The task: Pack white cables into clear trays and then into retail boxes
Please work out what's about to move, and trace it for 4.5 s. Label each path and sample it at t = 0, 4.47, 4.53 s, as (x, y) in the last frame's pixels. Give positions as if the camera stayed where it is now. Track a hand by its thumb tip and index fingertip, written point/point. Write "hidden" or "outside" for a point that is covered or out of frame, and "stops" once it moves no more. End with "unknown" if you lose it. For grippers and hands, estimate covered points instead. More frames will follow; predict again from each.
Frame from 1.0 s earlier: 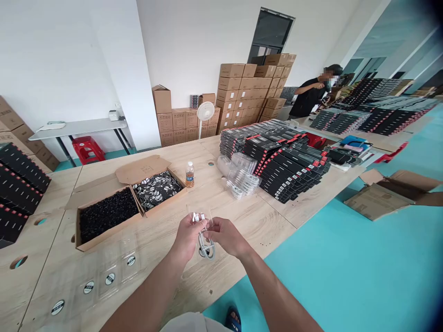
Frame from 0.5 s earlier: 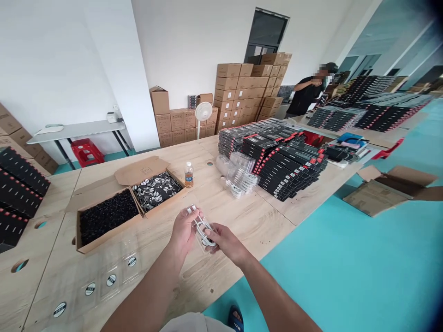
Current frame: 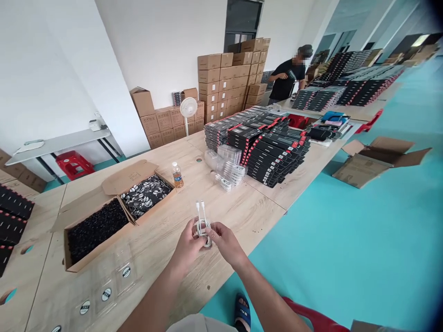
coiled white cable: (202, 224) (225, 181) (225, 181)
clear plastic tray: (202, 226) (223, 180) (223, 180)
coiled white cable: hidden (231, 241) (235, 233)
left hand: (210, 235)/(205, 218) (168, 241)/(150, 248) (175, 237)/(157, 243)
right hand: (206, 226)/(207, 232) (222, 235)/(221, 243) (227, 224)/(224, 233)

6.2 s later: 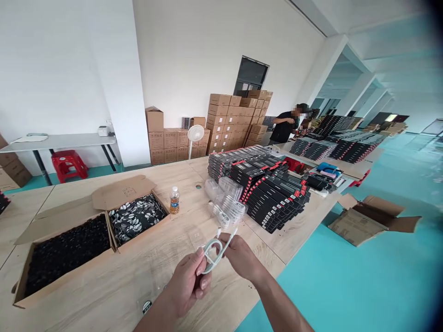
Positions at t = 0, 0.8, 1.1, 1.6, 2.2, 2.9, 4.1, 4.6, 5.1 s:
coiled white cable: (215, 253) (208, 253) (205, 253) (217, 248) (222, 241) (233, 253) (224, 251) (229, 253) (231, 251)
clear plastic tray: (194, 244) (194, 244) (194, 244) (205, 249) (213, 242) (225, 251) (220, 253) (225, 249) (228, 249)
left hand: (202, 246)/(199, 272) (205, 249)/(202, 269) (199, 251)/(199, 275) (191, 293)/(191, 292) (205, 230)/(190, 228) (220, 236)/(217, 234) (217, 235)/(213, 243) (220, 229)/(214, 235) (221, 230)/(215, 229)
right hand: (214, 242)/(216, 255) (215, 242)/(209, 245) (215, 239)/(215, 228) (218, 250)/(218, 251) (224, 242)/(221, 240) (225, 241)/(224, 248) (222, 253)/(221, 256) (227, 241)/(228, 245) (229, 240)/(229, 245)

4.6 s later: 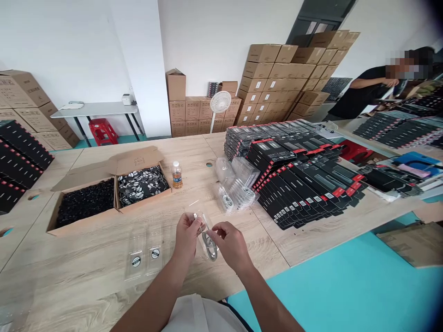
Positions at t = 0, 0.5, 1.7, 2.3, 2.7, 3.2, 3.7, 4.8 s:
coiled white cable: (209, 243) (210, 241) (205, 236) (209, 242) (212, 259) (205, 241) (207, 233) (225, 199)
clear plastic tray: (206, 237) (209, 239) (204, 234) (208, 241) (212, 258) (205, 238) (207, 235) (224, 198)
left hand: (203, 216)/(197, 220) (203, 218)/(199, 214) (200, 215)/(197, 218) (201, 219)/(200, 223) (213, 231)/(208, 233) (204, 223)/(197, 212) (215, 242)/(204, 211) (225, 208)/(214, 201)
right hand: (212, 229)/(213, 233) (213, 229)/(212, 234) (214, 242)/(211, 238) (217, 247)/(218, 249) (213, 248)/(213, 246) (211, 243)/(213, 251) (210, 246)/(216, 249) unknown

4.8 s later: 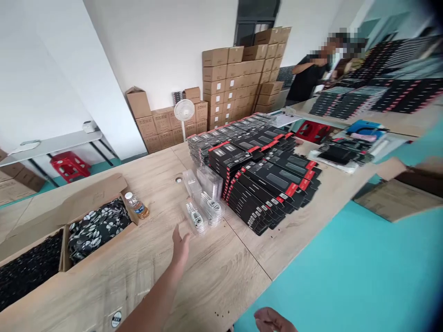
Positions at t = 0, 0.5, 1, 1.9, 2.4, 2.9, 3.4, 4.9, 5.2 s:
coiled white cable: hidden hidden hidden hidden outside (177, 307) (183, 262) (133, 298) (148, 281)
left hand: (188, 232)/(178, 225) outside outside unknown

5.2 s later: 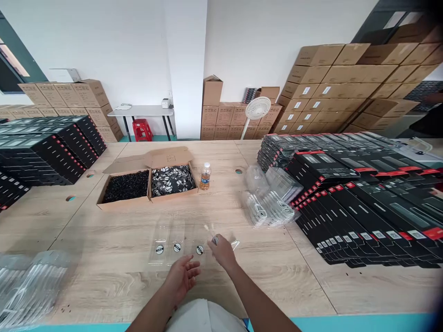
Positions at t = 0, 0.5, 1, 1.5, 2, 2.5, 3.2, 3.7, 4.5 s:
coiled white cable: (214, 239) (216, 238) (231, 244) (228, 252) (229, 258) (224, 247) (222, 255) (223, 258) (215, 258)
clear plastic tray: (200, 243) (210, 240) (220, 242) (215, 246) (217, 246) (215, 248) (211, 250) (214, 249) (214, 253)
left hand: (195, 252)/(194, 255) (205, 232)/(190, 216) (214, 224)/(215, 221) (208, 224)/(211, 225) (209, 228)/(211, 224) (208, 225)/(207, 230) (205, 225)/(203, 232) (203, 224)/(204, 225) (207, 225)/(203, 229)
right hand: (208, 240)/(211, 242) (219, 243)/(217, 240) (227, 230)/(226, 240) (219, 235)/(221, 241) (218, 240)/(221, 246) (215, 241)/(218, 244) (211, 245)/(214, 248) (214, 239)/(216, 245) (206, 240)/(209, 247)

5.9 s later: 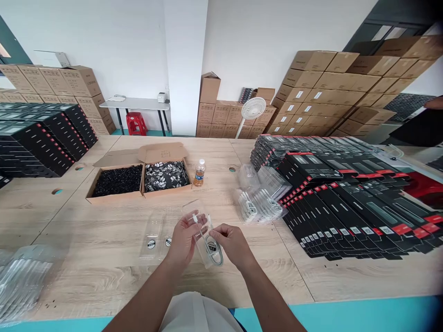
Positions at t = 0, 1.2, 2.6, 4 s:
coiled white cable: (212, 245) (203, 235) (199, 223) (202, 230)
clear plastic tray: (208, 242) (201, 232) (197, 221) (200, 227)
left hand: (203, 222)/(199, 212) (194, 209)/(191, 213) (187, 203)/(185, 206) (201, 205)/(196, 208)
right hand: (210, 230)/(211, 237) (212, 237)/(215, 239) (211, 226)/(213, 219) (204, 238)/(201, 224)

